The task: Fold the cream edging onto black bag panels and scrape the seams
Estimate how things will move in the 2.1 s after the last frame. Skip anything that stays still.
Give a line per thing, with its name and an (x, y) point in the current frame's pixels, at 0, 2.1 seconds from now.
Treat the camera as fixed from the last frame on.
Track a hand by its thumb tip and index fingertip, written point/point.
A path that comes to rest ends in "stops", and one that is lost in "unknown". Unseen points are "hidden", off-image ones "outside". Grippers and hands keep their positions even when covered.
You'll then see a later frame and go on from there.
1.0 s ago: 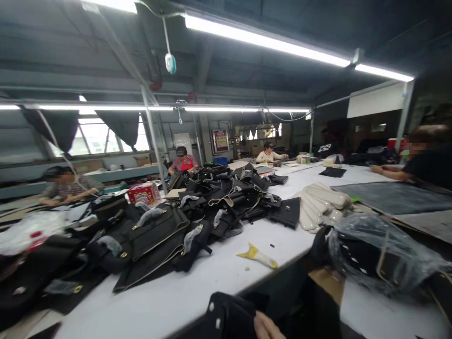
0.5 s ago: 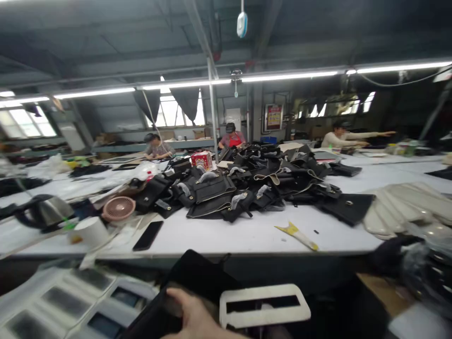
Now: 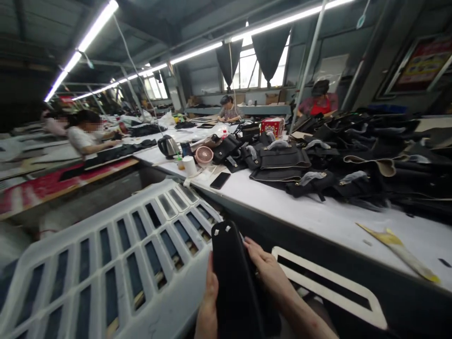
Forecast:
black bag panel with metal studs: (233, 282) (258, 285)
left hand: (216, 272)/(218, 254) (242, 242)/(251, 241)
right hand: (248, 244)/(239, 241) (272, 298)/(268, 288)

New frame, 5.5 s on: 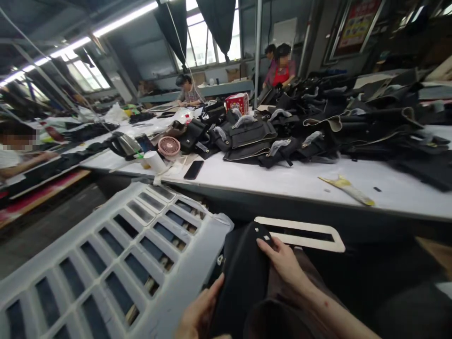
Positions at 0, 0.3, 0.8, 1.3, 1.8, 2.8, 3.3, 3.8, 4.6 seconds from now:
black bag panel with metal studs: (242, 278) (231, 270) (243, 250) (253, 250) (259, 254) (252, 251) (250, 256) stops
right hand: (259, 241)/(257, 237) (239, 250)/(237, 241) (248, 238)/(244, 236) (260, 234)/(254, 235) (262, 241)/(258, 241) (256, 245)/(246, 247) (247, 223)/(246, 227) (253, 241)/(255, 235) (254, 233)/(255, 236)

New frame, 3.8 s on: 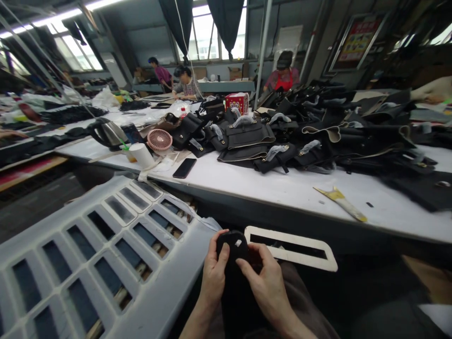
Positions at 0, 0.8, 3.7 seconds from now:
left hand: (225, 244)/(225, 233) (221, 256)/(220, 241) (234, 198)/(235, 194)
right hand: (242, 258)/(245, 250) (245, 248)/(245, 251) (273, 158)/(270, 159)

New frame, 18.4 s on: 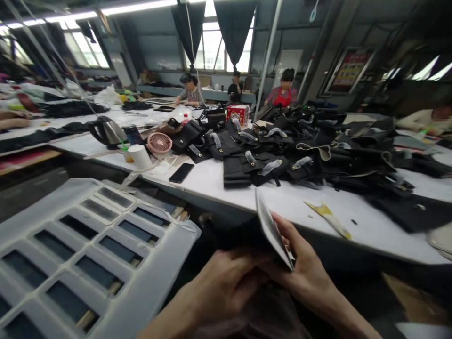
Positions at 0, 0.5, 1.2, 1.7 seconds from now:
black bag panel with cream-edged gusset: (260, 235) (290, 225) (281, 245) (262, 253)
left hand: (255, 275)/(273, 260) (257, 226)/(263, 211) (250, 246)/(247, 231) (230, 235)/(242, 233)
right hand: (263, 259)/(269, 213) (298, 238)/(306, 203) (284, 269)/(292, 220) (277, 273)/(270, 239)

